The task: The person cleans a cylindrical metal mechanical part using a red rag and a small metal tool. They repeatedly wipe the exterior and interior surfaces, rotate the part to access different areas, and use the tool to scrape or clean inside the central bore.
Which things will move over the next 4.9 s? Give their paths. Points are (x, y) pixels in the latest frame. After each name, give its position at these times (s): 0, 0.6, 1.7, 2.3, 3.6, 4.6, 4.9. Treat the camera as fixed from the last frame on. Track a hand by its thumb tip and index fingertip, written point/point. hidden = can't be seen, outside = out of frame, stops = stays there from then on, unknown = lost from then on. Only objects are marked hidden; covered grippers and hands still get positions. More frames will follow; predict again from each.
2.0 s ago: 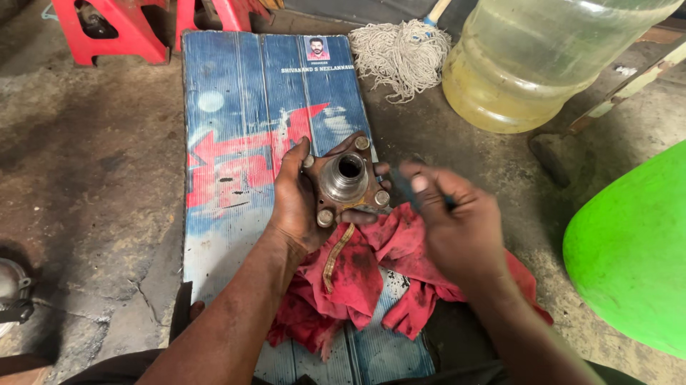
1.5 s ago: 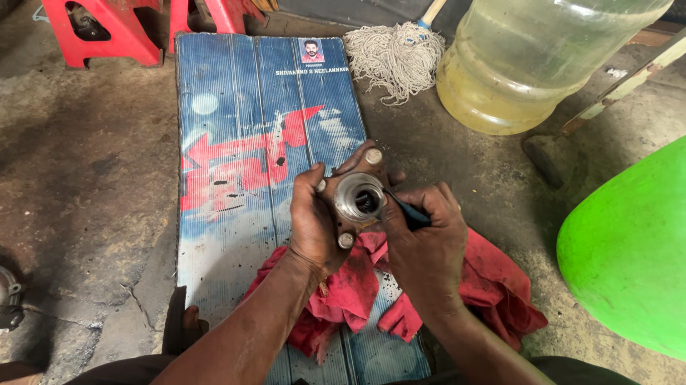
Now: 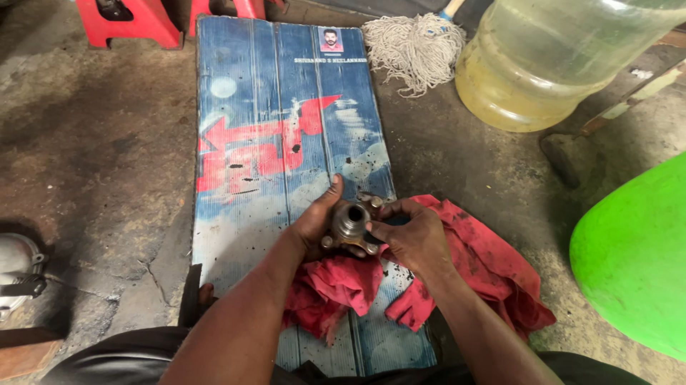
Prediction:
stained red rag: (418, 267) (418, 267) (418, 267) (418, 267) (418, 267) (413, 257) (409, 257)
small dark blue scraping tool: (393, 219) (389, 222) (390, 210) (390, 210) (393, 213) (414, 256) (416, 271)
right hand: (370, 224)/(381, 220) (363, 225)/(378, 221) (373, 220)/(384, 217) (373, 216)/(388, 220) (376, 215)/(389, 215) (401, 219)/(400, 210) (389, 253)/(372, 212)

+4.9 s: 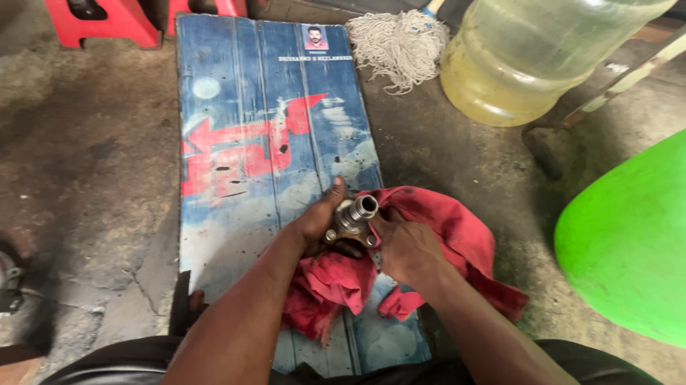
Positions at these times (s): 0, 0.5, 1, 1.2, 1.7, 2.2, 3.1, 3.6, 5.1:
metal wheel hub with four studs: (356, 218) (350, 215) (352, 212) (354, 213) (357, 212) (347, 207) (349, 212) (347, 211) (347, 204)
small dark blue scraping tool: (412, 268) (416, 296) (415, 266) (420, 269) (428, 275) (380, 213) (375, 198) (372, 199) (373, 213)
left hand: (336, 175)/(373, 209) (329, 174)/(372, 201) (329, 170)/(371, 201) (340, 166)/(368, 204) (354, 243)/(354, 190) (350, 234)/(339, 184) (350, 236)/(343, 191) (350, 236)/(343, 191) (358, 225)/(327, 176)
right hand: (385, 250)/(367, 210) (403, 266)/(374, 212) (373, 221)/(376, 191) (353, 221)/(359, 196) (400, 245)/(407, 216) (388, 202)/(385, 194) (366, 200)/(368, 196) (361, 204)/(364, 199) (359, 217)/(358, 210)

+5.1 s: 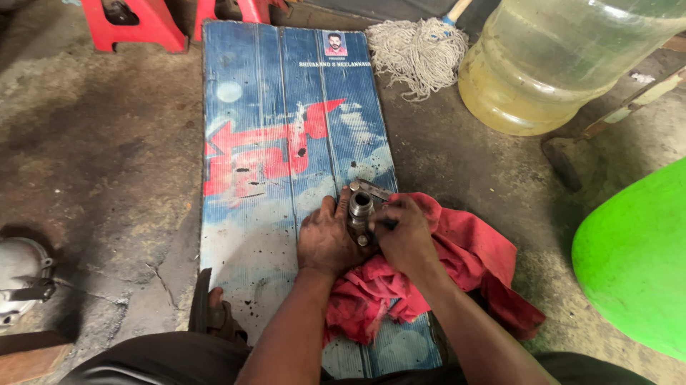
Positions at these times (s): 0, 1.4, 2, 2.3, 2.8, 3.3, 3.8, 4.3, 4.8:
small dark blue scraping tool: (387, 224) (381, 196) (386, 203) (385, 199) (382, 192) (387, 211) (379, 190) (379, 190) (394, 212)
right hand: (373, 227)/(373, 220) (377, 203)/(380, 201) (377, 205)/(380, 204) (377, 205)/(379, 204) (377, 202)/(379, 199) (371, 205)/(376, 203) (374, 199)/(377, 198) (374, 197)/(375, 190) (378, 203)/(381, 202)

